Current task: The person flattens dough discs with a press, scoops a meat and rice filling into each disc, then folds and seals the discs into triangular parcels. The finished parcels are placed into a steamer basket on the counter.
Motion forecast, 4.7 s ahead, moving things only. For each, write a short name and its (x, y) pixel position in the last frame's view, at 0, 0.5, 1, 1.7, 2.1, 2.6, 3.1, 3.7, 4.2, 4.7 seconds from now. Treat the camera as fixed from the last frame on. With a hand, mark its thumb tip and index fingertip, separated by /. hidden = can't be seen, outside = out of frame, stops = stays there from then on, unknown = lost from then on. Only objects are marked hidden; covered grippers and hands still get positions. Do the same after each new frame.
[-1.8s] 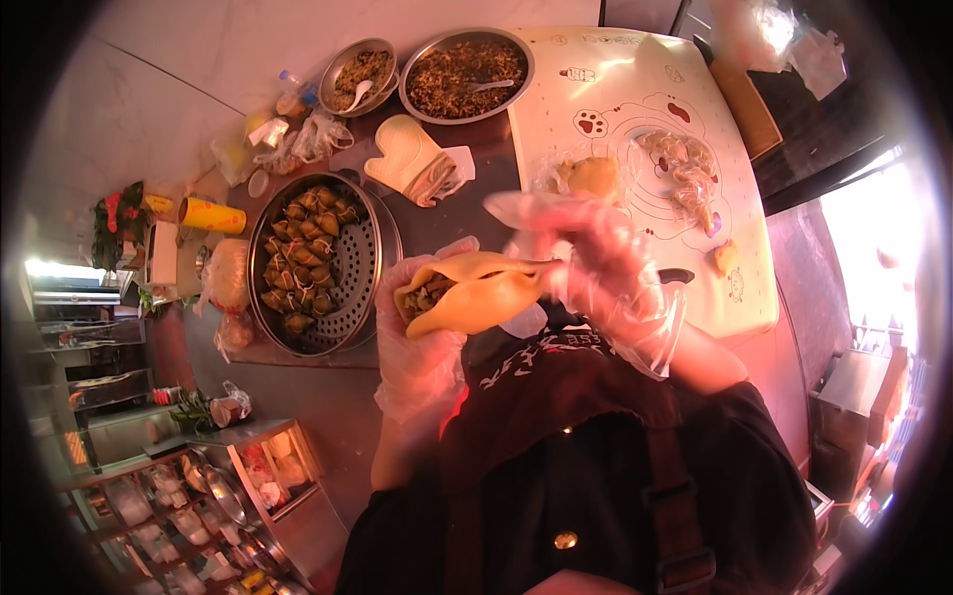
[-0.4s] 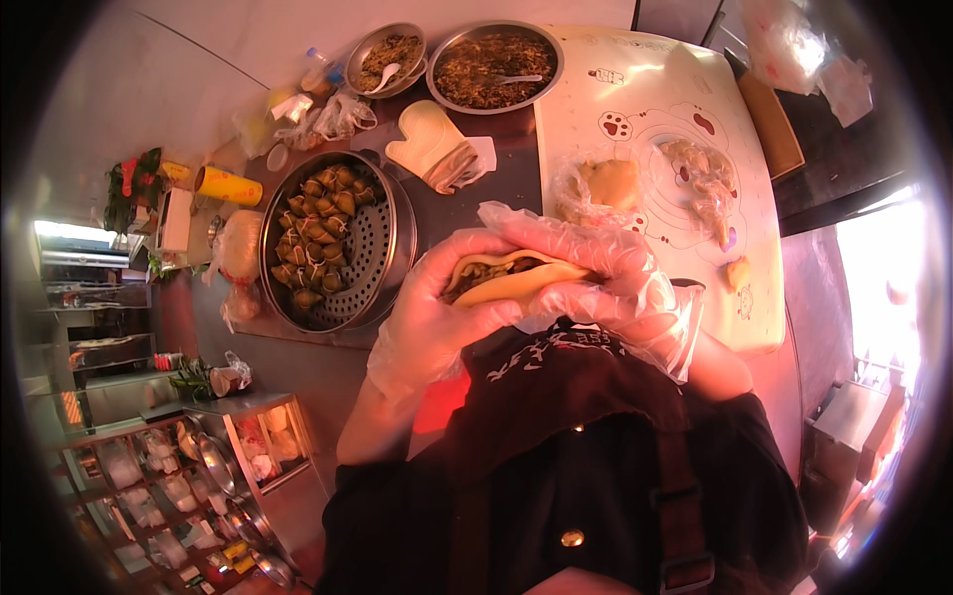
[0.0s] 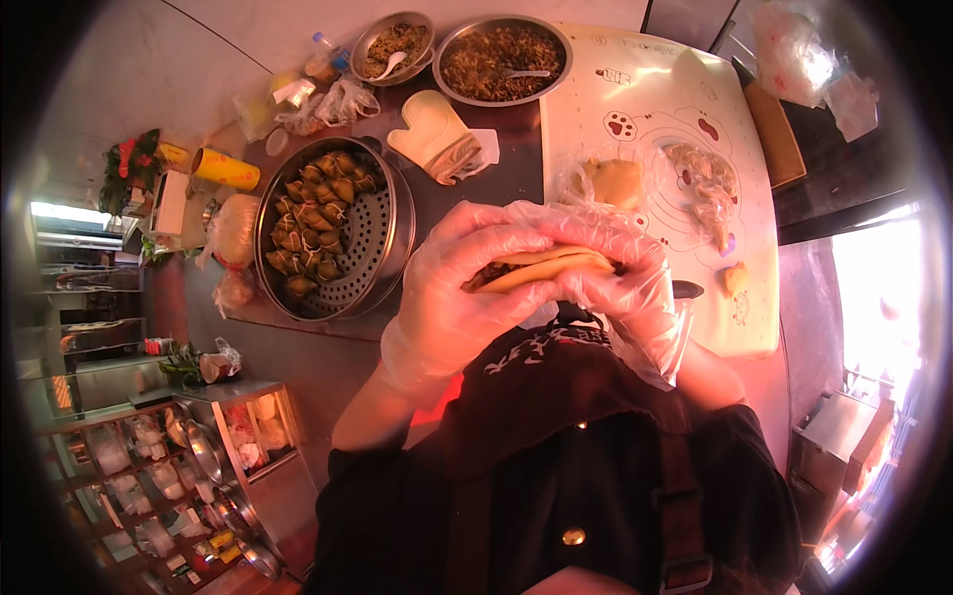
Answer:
yellow filled dough dumpling: (539, 269) (550, 256) (560, 252) (544, 269) (533, 288) (529, 266) (506, 271) (519, 296) (539, 303) (539, 311)
left hand: (543, 288)/(541, 243) (553, 284)/(530, 207) (525, 280)/(498, 245) (501, 280)/(467, 234) (546, 308)/(522, 200) (503, 258)/(507, 231) (486, 257)/(475, 246) (500, 279)/(489, 271) (522, 282)/(513, 265) (517, 294)/(505, 275)
right hand: (567, 273)/(537, 231) (587, 252)/(554, 208) (607, 231)/(562, 205) (583, 261)/(549, 230) (564, 280)/(539, 250) (540, 255)/(527, 223) (535, 271)/(514, 224) (526, 278)/(513, 256) (543, 282)/(530, 256) (550, 284)/(533, 266)

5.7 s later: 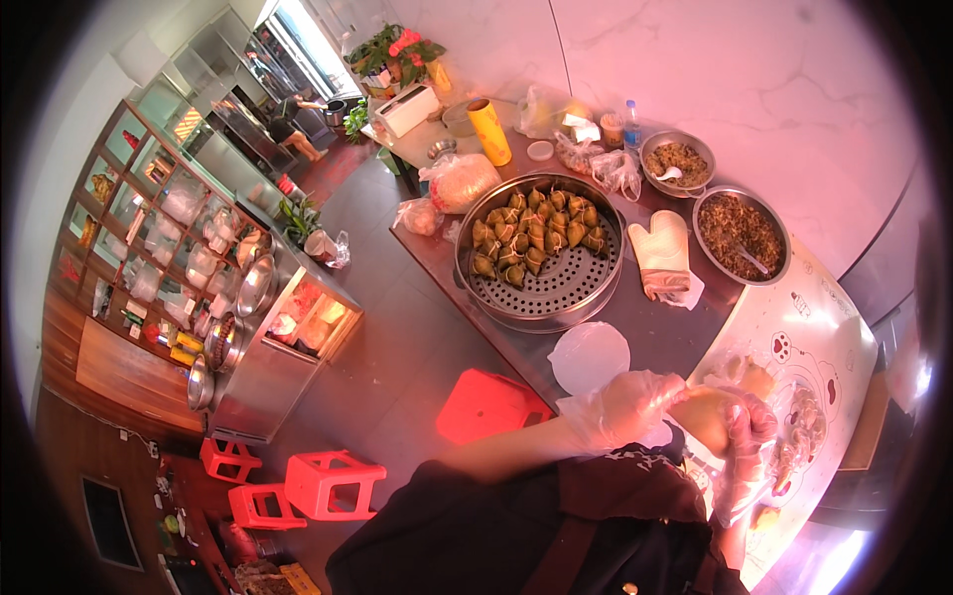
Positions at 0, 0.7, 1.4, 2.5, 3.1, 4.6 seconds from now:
yellow filled dough dumpling: (703, 416) (703, 410) (692, 371) (700, 361) (693, 360) (694, 348)
left hand: (679, 396)/(683, 391) (697, 450)/(719, 410) (701, 408)/(704, 353) (706, 399)/(708, 343) (699, 396)/(703, 342) (688, 379)/(700, 324)
right hand: (737, 409)/(726, 391) (748, 398)/(719, 384) (731, 373)/(725, 355) (744, 375)/(735, 376) (728, 388)/(710, 396) (712, 424)/(698, 423)

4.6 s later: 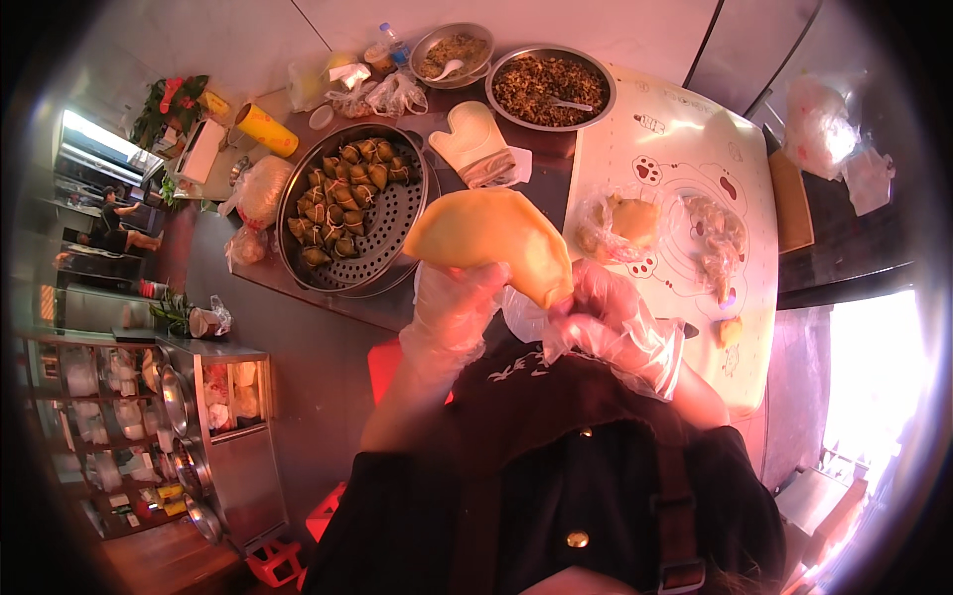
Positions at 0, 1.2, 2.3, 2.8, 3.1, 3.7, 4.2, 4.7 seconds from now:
yellow filled dough dumpling: (491, 238) (538, 270) (540, 255) (533, 265) (527, 281) (526, 288) (522, 291) (528, 280)
left hand: (502, 275)/(491, 207) (550, 332)/(558, 249) (544, 300)/(554, 238) (540, 315)/(550, 254) (542, 328)/(542, 254) (535, 340)/(547, 267) (544, 328)/(546, 258) (552, 315)/(553, 262)
right hand: (561, 309)/(551, 312) (578, 307)/(573, 295) (582, 285)/(582, 293) (561, 314)/(569, 299) (568, 313)/(569, 324) (557, 324)/(570, 308) (559, 308)/(576, 307) (552, 325)/(576, 305)

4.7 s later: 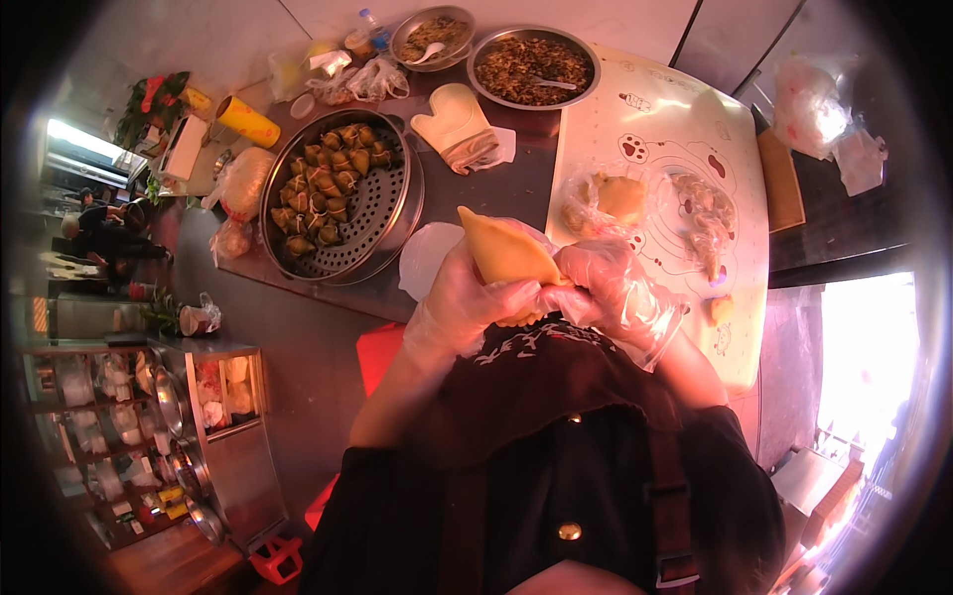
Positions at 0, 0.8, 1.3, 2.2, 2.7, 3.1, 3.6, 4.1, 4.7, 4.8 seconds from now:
yellow filled dough dumpling: (509, 257) (525, 265) (519, 259) (518, 269) (535, 284) (542, 265) (551, 275) (541, 271) (568, 283) (567, 284)
left hand: (535, 292)/(536, 237) (552, 298)/(553, 245) (528, 273)/(532, 238) (541, 294)/(542, 254) (554, 316)/(563, 292) (561, 295)/(565, 271) (569, 312)/(560, 290) (544, 280)/(552, 258) (569, 309)/(562, 293) (572, 307)/(564, 291)
right hand: (536, 303)/(561, 282) (546, 298)/(553, 279) (550, 278)/(558, 291) (549, 285)/(560, 300) (547, 309)/(544, 270) (561, 266)/(582, 276) (556, 291)/(575, 287) (560, 281)/(550, 265) (578, 280)/(593, 284) (579, 274)/(594, 283)

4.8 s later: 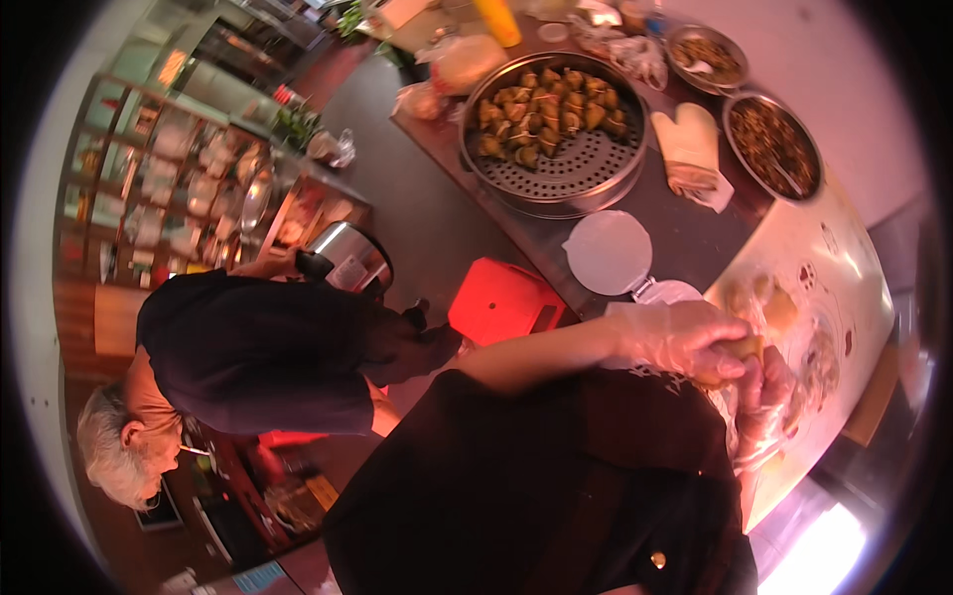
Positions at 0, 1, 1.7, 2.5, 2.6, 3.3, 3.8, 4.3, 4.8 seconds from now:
yellow filled dough dumpling: (736, 353) (726, 344) (721, 345) (699, 344) (698, 346) (748, 314) (742, 334) (735, 329) (751, 343)
left hand: (735, 375)/(731, 357) (720, 358)/(727, 343) (722, 352)/(724, 344) (710, 349)/(723, 347) (705, 333)/(718, 329) (744, 252)/(748, 228) (728, 304)/(752, 246) (747, 294)/(742, 270) (721, 232)/(756, 298)
right hand: (746, 352)/(748, 367) (728, 352)/(726, 350) (727, 340)/(727, 348) (731, 337)/(730, 334) (716, 332)/(717, 336) (788, 342)/(762, 302) (777, 353)/(746, 327) (752, 371)/(748, 324) (814, 383)/(764, 312)

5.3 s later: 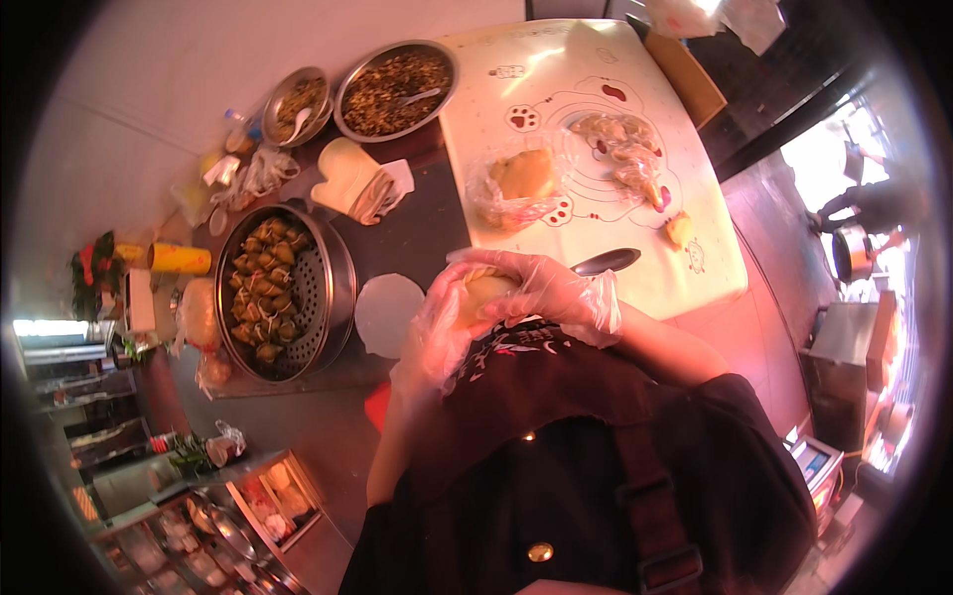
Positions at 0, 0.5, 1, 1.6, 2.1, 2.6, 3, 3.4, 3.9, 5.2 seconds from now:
yellow filled dough dumpling: (485, 293) (646, 253) (631, 260) stops
small clear plastic bag: hidden hidden hidden hidden hidden hidden (620, 105) (465, 209) (460, 246) (475, 308)
left hand: (442, 285)/(474, 261) (432, 279)/(440, 264) (387, 288)/(389, 275) (410, 230)/(410, 226) (427, 242)/(431, 239) (450, 240)/(456, 243) (506, 219)/(497, 210) (453, 207)/(500, 234) (396, 290)/(383, 296) (448, 331)/(431, 292)
right hand: (490, 307)/(466, 264) (641, 248)/(640, 236) (665, 226)/(662, 222) (718, 46)/(720, 52) (734, 52)/(740, 58) (743, 56)/(745, 62) (638, 117)/(637, 111) (567, 197)/(545, 203) (498, 246)/(501, 241) (529, 290)/(517, 267)

